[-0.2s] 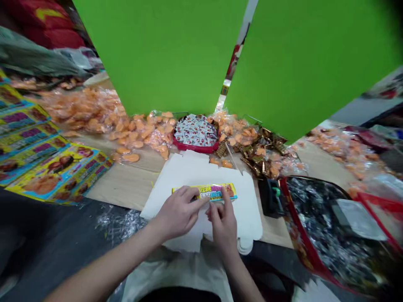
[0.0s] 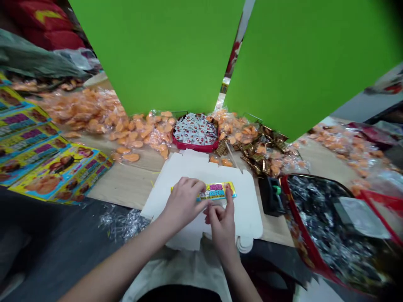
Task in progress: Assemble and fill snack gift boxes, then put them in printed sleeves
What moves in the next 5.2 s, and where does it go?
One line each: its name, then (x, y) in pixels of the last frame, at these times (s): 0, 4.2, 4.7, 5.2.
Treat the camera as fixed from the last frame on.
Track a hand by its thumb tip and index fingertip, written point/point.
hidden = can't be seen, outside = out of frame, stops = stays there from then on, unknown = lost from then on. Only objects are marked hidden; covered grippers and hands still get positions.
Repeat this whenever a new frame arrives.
yellow printed snack box: (205, 192) (49, 160) stops
left hand: (207, 199)/(204, 194) (188, 175)/(193, 167) (190, 211)/(195, 208) (191, 230)/(196, 224)
right hand: (211, 205)/(227, 191) (204, 182)/(200, 170) (229, 278)/(223, 261) unknown

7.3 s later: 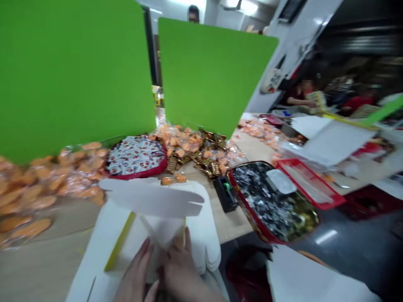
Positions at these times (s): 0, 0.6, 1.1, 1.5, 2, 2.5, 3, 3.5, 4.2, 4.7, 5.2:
yellow printed snack box: (151, 239) (155, 240) (158, 240) (159, 244) (152, 245) (146, 240) (156, 244) (149, 244) stops
wrapped wooden stick: (153, 233) (159, 241) (166, 251) (166, 251) (166, 251) (166, 251) (166, 251) (166, 251) hidden hidden hidden
small foil tray: (281, 180) (287, 180) (196, 258) (142, 241) (137, 248) (129, 242) (146, 247) (141, 237) (140, 247) stops
small round black wrapped piece: hidden hidden hidden (267, 201) (162, 255) stops
gold-brown foil packet: hidden hidden hidden hidden hidden hidden (148, 242) (144, 234) (137, 246) stops
orange snack in clear wrapper: hidden hidden hidden hidden hidden hidden (222, 161) (224, 180) (159, 281) (173, 245) (167, 240)
orange snack in clear wrapper: hidden hidden hidden hidden hidden hidden hidden hidden hidden (77, 201) (18, 213)
right hand: (158, 266)/(159, 263) (279, 183)/(280, 187) (259, 200)/(256, 199) (251, 202)/(263, 191) (214, 193)/(213, 192) unknown

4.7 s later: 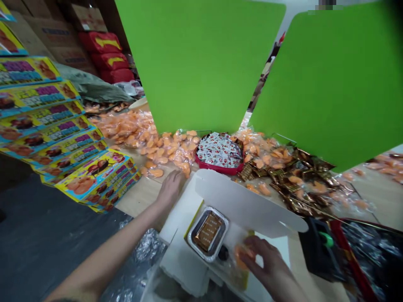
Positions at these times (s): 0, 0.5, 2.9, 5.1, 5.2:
yellow printed snack box: (222, 237) (222, 237) (225, 233) (224, 264) (223, 272)
orange snack in clear wrapper: (242, 255) (235, 244) (235, 244) hidden hidden
orange snack in clear wrapper: (183, 169) (163, 162) (219, 217) hidden hidden
left hand: (179, 183)/(185, 177) (164, 161)/(166, 159) (212, 244)/(220, 225) (189, 268)/(199, 238) (182, 276)/(195, 249)
right hand: (246, 252)/(247, 246) (263, 257)/(257, 242) (311, 236)/(289, 224) outside/(260, 274) outside/(259, 289)

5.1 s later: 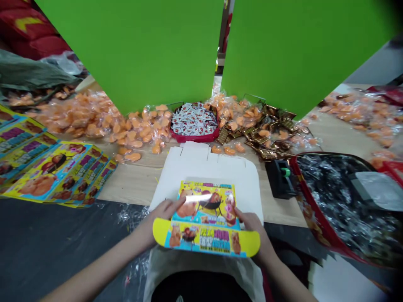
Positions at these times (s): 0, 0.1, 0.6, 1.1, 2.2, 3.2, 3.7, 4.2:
yellow printed snack box: (207, 210) (207, 216) (209, 186) (207, 182) (209, 189) (218, 186) stops
left hand: (179, 223)/(184, 199) (176, 231)/(183, 209) (187, 196)/(185, 170) (189, 186)/(185, 175) (182, 203)/(188, 186) (200, 190)/(214, 179) (204, 194)/(211, 183) (201, 196)/(207, 192)
right hand: (235, 228)/(235, 208) (236, 238)/(235, 218) (229, 199)/(229, 182) (240, 161)/(240, 168) (236, 192)/(236, 176) (299, 182)/(297, 188) (293, 196)/(292, 203) (252, 199)/(245, 201)

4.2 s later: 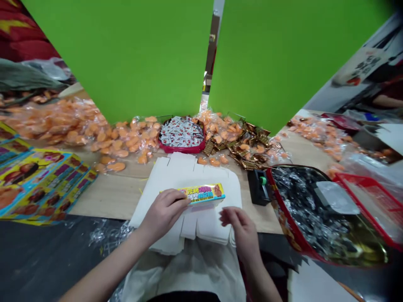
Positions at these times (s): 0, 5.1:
yellow printed snack box: (200, 196) outside
left hand: (184, 207)/(190, 203) (185, 180)/(183, 176)
right hand: (231, 209)/(225, 211) (190, 172)/(189, 175)

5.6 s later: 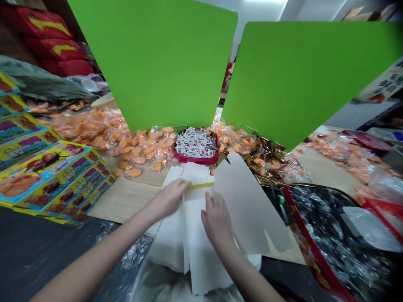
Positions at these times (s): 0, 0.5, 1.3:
yellow printed snack box: (208, 222) (207, 219) (207, 208)
left hand: (182, 199)/(193, 190) (192, 240)/(197, 235) (198, 234)/(200, 228)
right hand: (208, 208)/(207, 193) (238, 284)/(233, 271) (220, 245)/(219, 246)

